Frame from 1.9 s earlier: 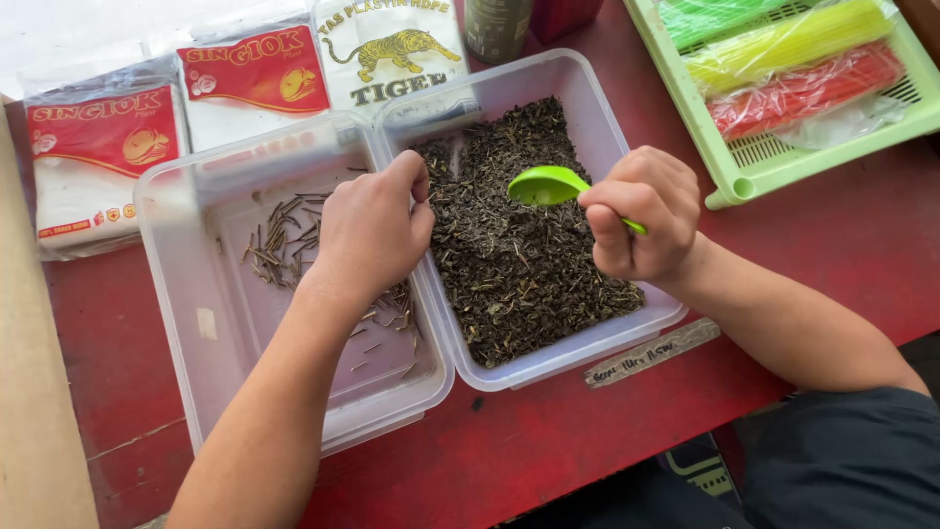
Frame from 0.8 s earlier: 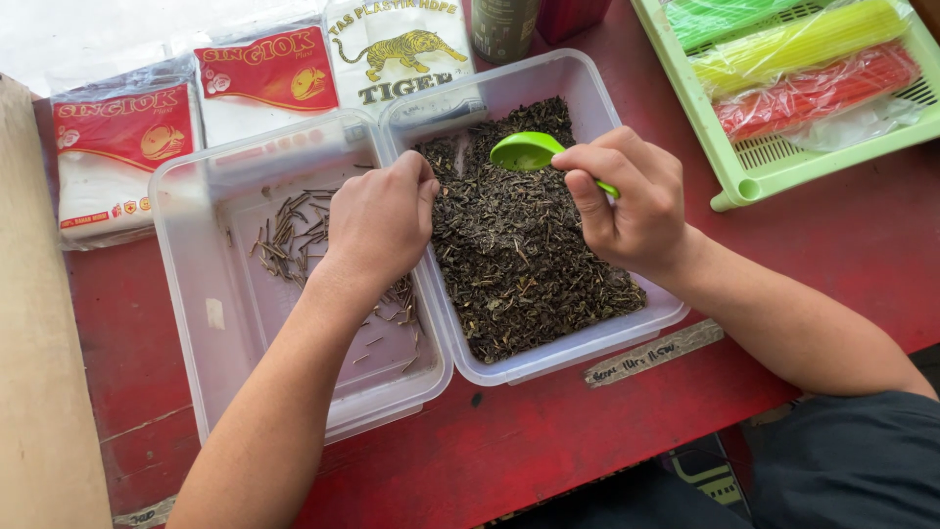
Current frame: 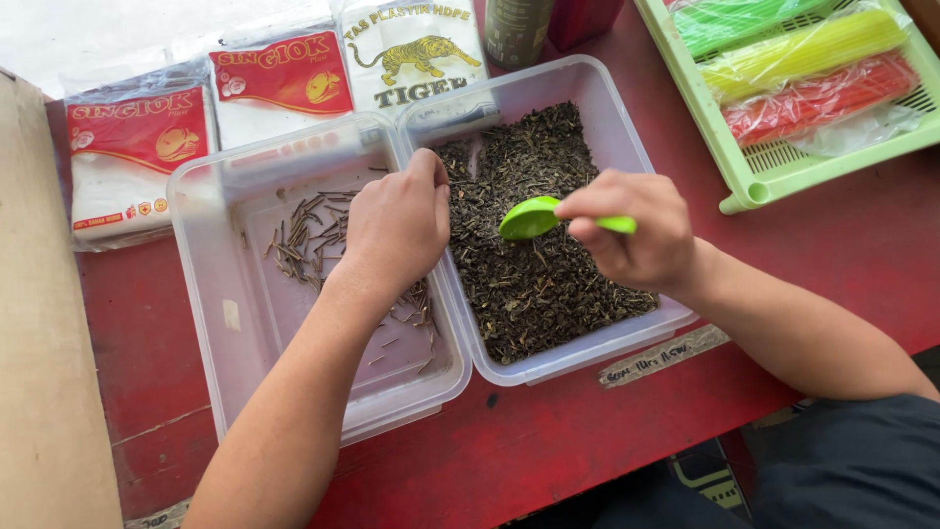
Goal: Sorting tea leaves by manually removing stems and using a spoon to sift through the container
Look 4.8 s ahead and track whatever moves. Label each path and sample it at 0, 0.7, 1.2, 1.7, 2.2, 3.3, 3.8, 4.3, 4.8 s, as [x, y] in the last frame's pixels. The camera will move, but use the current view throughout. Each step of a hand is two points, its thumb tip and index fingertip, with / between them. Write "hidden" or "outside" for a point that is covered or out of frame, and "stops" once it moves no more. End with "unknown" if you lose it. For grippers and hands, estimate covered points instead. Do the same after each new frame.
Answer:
green plastic spoon: [546, 216] [561, 228] [559, 176] [568, 154] [557, 208] [560, 248] [553, 192] [560, 204] [560, 203]
left hand: [443, 192]/[437, 186] [451, 191]/[438, 191] [446, 187]/[438, 191] [448, 196]/[438, 193] [447, 199]/[438, 193] [448, 195]/[439, 195] [447, 192]/[439, 195] [445, 190]/[438, 194] [445, 230]/[445, 223]
right hand: [571, 224]/[550, 206] [594, 255]/[568, 235] [587, 204]/[567, 178] [590, 155]/[573, 148] [586, 222]/[562, 208] [587, 256]/[563, 250] [579, 203]/[562, 189] [586, 214]/[571, 202] [590, 210]/[573, 200]

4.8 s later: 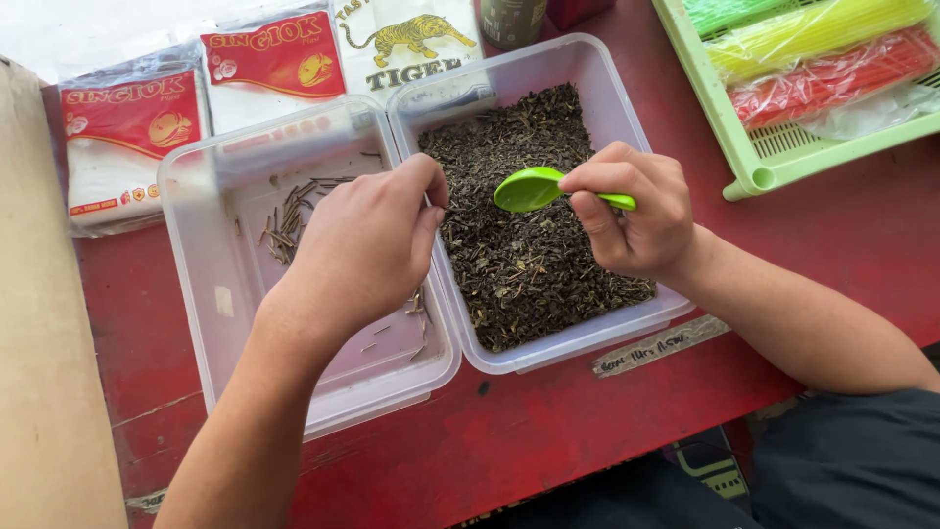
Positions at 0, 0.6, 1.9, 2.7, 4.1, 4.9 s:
green plastic spoon: [548, 188] [545, 188] [548, 185] [545, 180] [594, 104] [576, 134]
left hand: [431, 216]/[432, 209] [450, 194]/[461, 216] [454, 227]/[438, 221] [445, 203]/[448, 206] [444, 178]/[425, 191] [453, 177]/[438, 188]
right hand: [578, 195]/[562, 184] [575, 182]/[555, 180] [582, 171]/[557, 170] [578, 164]/[558, 164] [636, 52]/[617, 73] [597, 133]/[595, 130]

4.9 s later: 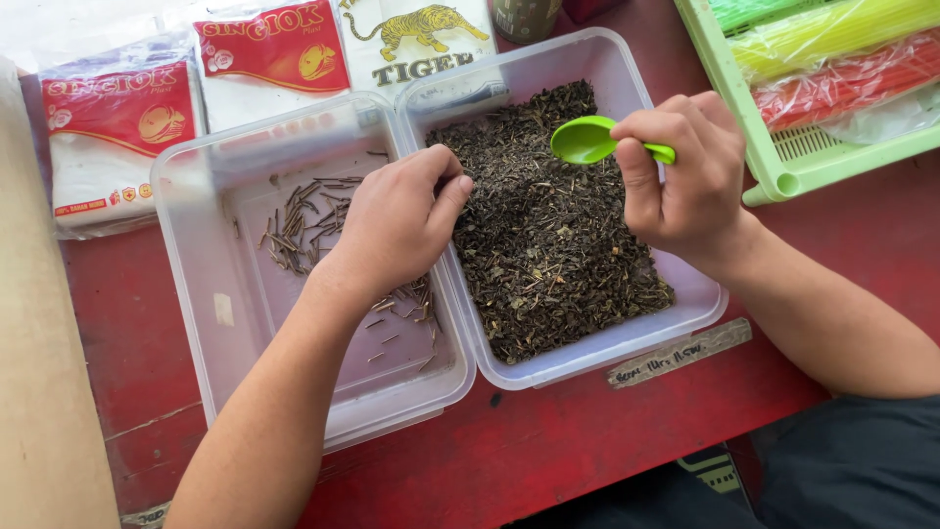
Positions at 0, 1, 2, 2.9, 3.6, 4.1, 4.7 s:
green plastic spoon: [602, 140] [486, 146] [546, 92] [567, 188] [589, 191] [592, 190] [562, 197]
left hand: [466, 182]/[449, 192] [435, 159]/[440, 176] [454, 168]/[449, 174] [459, 172]/[458, 179] [450, 155]/[462, 171] [409, 165]/[386, 196] [356, 227]/[344, 248]
right hand: [626, 139]/[623, 135] [502, 129]/[487, 139] [560, 112]/[552, 103] [591, 210]/[570, 197] [632, 211]/[606, 197] [639, 200]/[610, 188] [603, 217]/[572, 197]

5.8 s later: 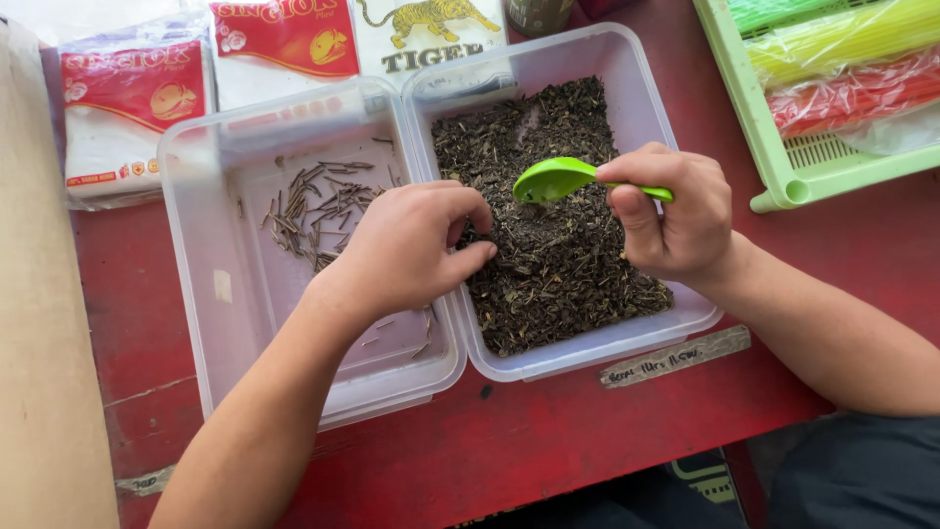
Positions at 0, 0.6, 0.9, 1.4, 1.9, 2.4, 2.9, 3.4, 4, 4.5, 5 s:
green plastic spoon: [576, 176] [575, 174] [569, 196] [577, 252] [564, 243] [614, 146] [576, 125] [561, 145] [577, 168] [582, 197] [577, 201]
left hand: [483, 250]/[480, 233] [481, 226]/[484, 226] [480, 211]/[479, 224] [472, 201]/[475, 209] [473, 194]/[473, 211] [472, 194]/[475, 201] [473, 201]/[472, 212] [473, 202]/[471, 211] [471, 200]/[470, 211] [474, 200]/[473, 212] [477, 195]/[471, 220]
right hand: [618, 186]/[598, 170] [630, 193]/[596, 170] [614, 210]/[585, 191] [621, 287]/[588, 264] [582, 259]/[563, 235] [671, 157]/[638, 140] [606, 125]/[586, 99] [585, 140]/[565, 126] [618, 165]/[590, 146] [622, 228]/[592, 192] [618, 235]/[585, 199]

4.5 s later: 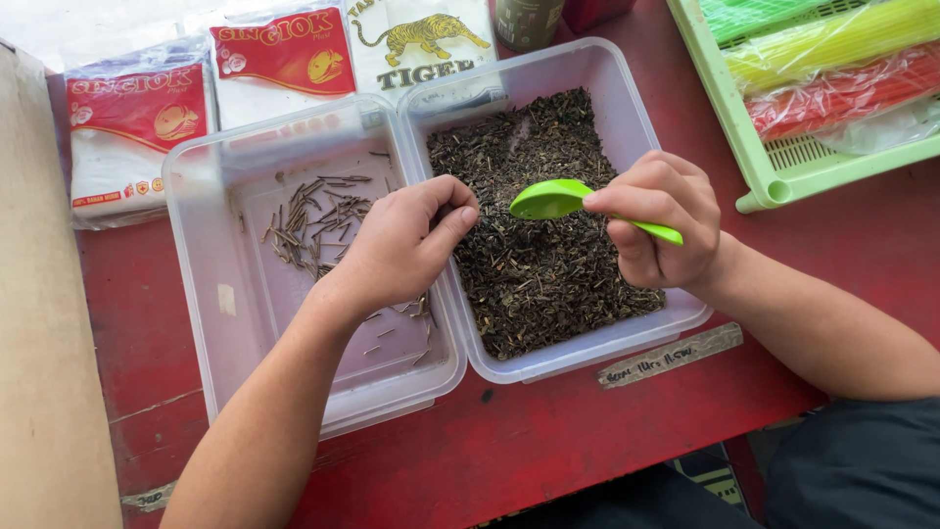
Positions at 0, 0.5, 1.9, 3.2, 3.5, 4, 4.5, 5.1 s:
green plastic spoon: [576, 201] [571, 205] [572, 224] [574, 207] [580, 205] [589, 192] [591, 192] [594, 185]
left hand: [472, 208]/[472, 219] [475, 202]/[470, 227] [354, 242]/[351, 254] [533, 247]/[494, 252] [518, 243]/[496, 250] [498, 212]/[509, 224] [489, 186]/[503, 209] [478, 192]/[500, 166]
right hand: [615, 230]/[585, 197] [611, 237]/[579, 203] [609, 244]/[582, 218] [606, 175]/[586, 189] [607, 174]/[591, 185] [621, 161]/[604, 171] [625, 160]/[605, 171] [629, 157]/[612, 161]

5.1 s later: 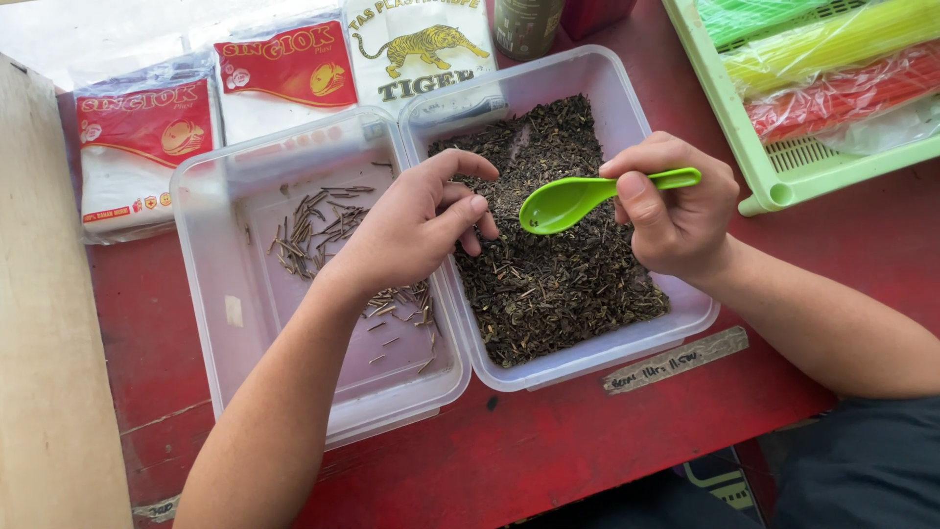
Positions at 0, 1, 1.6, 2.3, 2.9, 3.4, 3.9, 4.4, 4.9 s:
green plastic spoon: [592, 194] [563, 197] [575, 277] [556, 237] [575, 197] [575, 223] [612, 178] [608, 181] [548, 184]
left hand: [477, 203]/[499, 176] [442, 202]/[430, 206] [427, 260]/[419, 235] [468, 197]/[458, 201] [461, 223]/[464, 211] [459, 221]/[461, 214] [453, 216]/[458, 211] [462, 214]/[462, 206] [466, 220]/[465, 202]
right hand: [626, 167]/[609, 170] [592, 214]/[576, 200] [596, 294]/[580, 282] [583, 256]/[563, 243] [610, 208]/[591, 199] [588, 214]/[583, 215] [617, 166]/[629, 159] [616, 157]/[624, 159] [562, 171]/[558, 175]

